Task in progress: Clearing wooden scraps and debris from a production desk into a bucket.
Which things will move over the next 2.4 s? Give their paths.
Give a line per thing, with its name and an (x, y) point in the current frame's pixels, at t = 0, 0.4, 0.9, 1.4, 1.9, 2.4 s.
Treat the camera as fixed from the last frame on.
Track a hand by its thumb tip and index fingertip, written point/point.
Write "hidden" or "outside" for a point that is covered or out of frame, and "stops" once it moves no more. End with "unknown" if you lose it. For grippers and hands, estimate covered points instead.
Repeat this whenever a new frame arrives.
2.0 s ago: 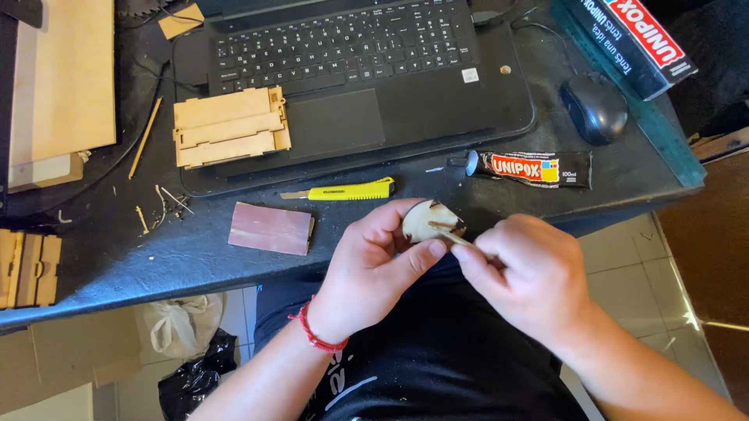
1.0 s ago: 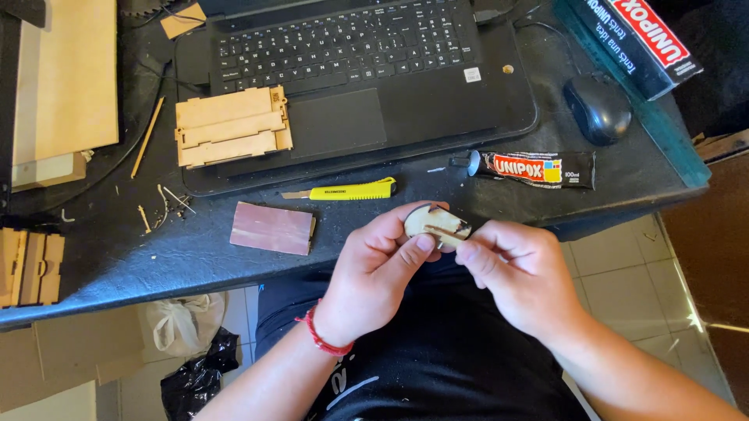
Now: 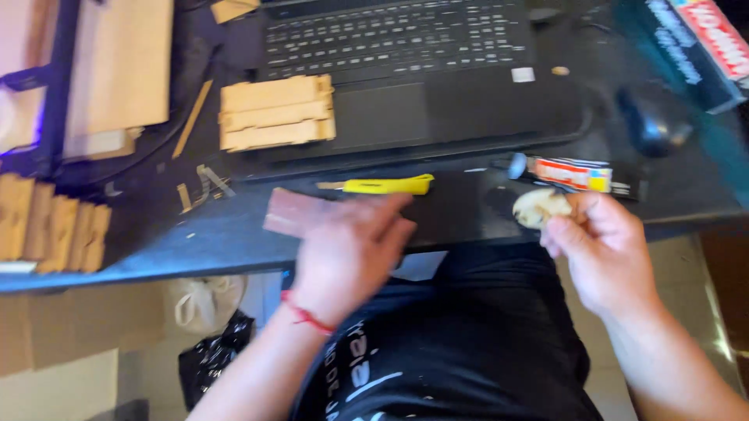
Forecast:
round wooden cutout scrap: (542, 208) (559, 183) (601, 175) (594, 179) (595, 194) (579, 205)
yellow utility knife: (382, 185) (402, 186) (482, 195) (456, 191) stops
reddish sandpaper piece: (293, 213) (293, 213) (293, 213) (309, 225) (493, 179) outside
left hand: (407, 225)/(407, 199) (386, 190)/(399, 174) (462, 209)/(476, 191) (346, 246)/(312, 188) (439, 229)/(448, 158) outside
right hand: (553, 220)/(554, 220) (572, 195)/(575, 191) (612, 184)/(618, 176) (591, 202)/(581, 189) (605, 205)/(604, 201) (590, 214)/(590, 205)

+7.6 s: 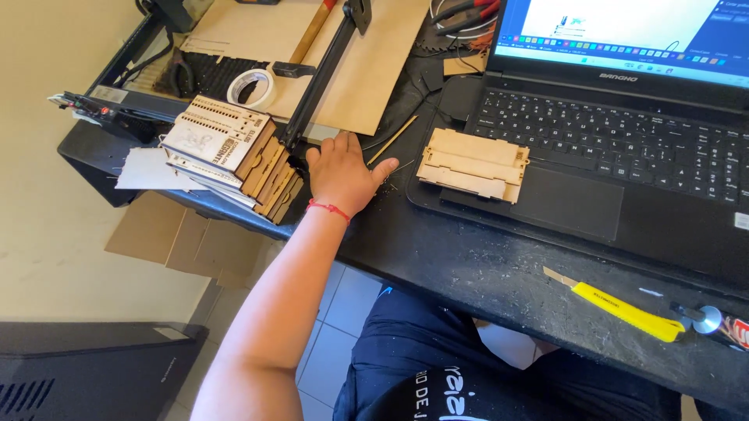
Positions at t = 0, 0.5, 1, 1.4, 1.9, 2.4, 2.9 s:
round wooden cutout scrap: hidden hidden outside outside (623, 322) (502, 328) (563, 379)
left hand: (397, 158)/(352, 139) (414, 227)/(385, 181) (384, 170)/(379, 166) (393, 210)/(392, 211) (495, 311)/(496, 299) (485, 333)/(491, 311) (377, 154)/(369, 162)

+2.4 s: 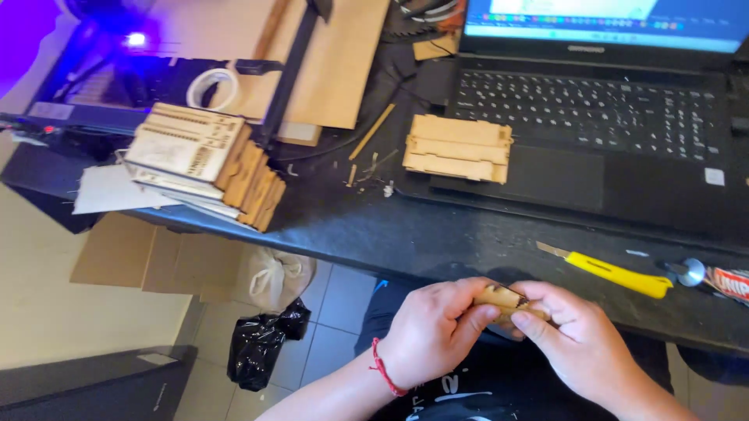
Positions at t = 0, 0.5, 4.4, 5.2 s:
round wooden cutout scrap: (506, 303) (565, 343) hidden hidden
pale flat wooden board: (115, 189) (115, 189) (64, 206) outside
left hand: (495, 310)/(496, 289) (359, 145)/(351, 154) (51, 200)/(60, 205) outside
right hand: (516, 320)/(505, 295) (579, 351)/(561, 338) unknown

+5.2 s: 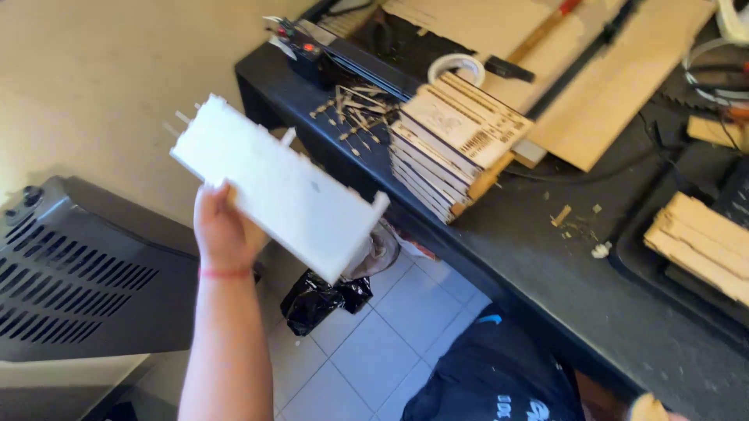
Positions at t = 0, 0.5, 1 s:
pale flat wooden board: (279, 187) (544, 356) (578, 328)
left hand: (228, 182)/(234, 153) (484, 334)/(481, 333) (532, 324)/(530, 330)

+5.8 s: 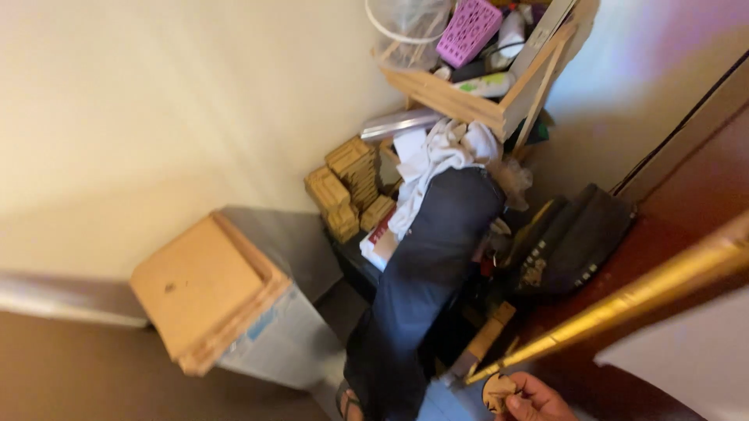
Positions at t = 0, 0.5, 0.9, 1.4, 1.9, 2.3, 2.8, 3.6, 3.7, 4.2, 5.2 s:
round wooden cutout scrap: (500, 393) (402, 140) outside outside outside outside outside (347, 99) (295, 164) (206, 410) hidden
clear plastic bucket of wood scraps: (407, 33) (407, 33) (407, 33) (414, 30) (398, 24) (374, 27) (347, 46) (313, 127) (293, 165) (228, 398) outside
white plastic bag with blue contents: hidden outside outside outside outside outside outside (336, 4) (336, 4) (336, 4) hidden
right hand: (509, 398)/(495, 389) (402, 140)/(400, 135) outside outside outside outside outside/(432, 1) (357, 96)/(355, 88) (307, 167)/(300, 157) (214, 397)/(217, 396) outside

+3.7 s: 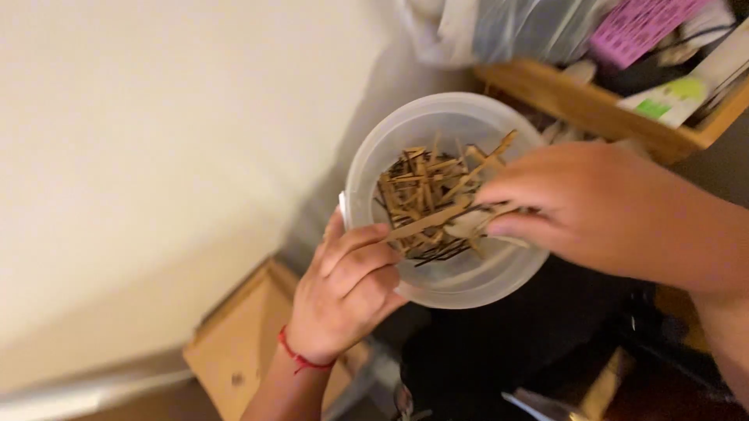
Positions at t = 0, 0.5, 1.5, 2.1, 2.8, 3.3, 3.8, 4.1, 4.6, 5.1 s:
round wooden cutout scrap: (474, 221) outside hidden hidden hidden hidden hidden hidden hidden hidden
clear plastic bucket of wood scraps: (448, 201) outside outside hidden hidden hidden hidden hidden hidden outside
left hand: (415, 295)/(394, 276) outside outside unknown
right hand: (495, 234)/(483, 211) outside outside unknown

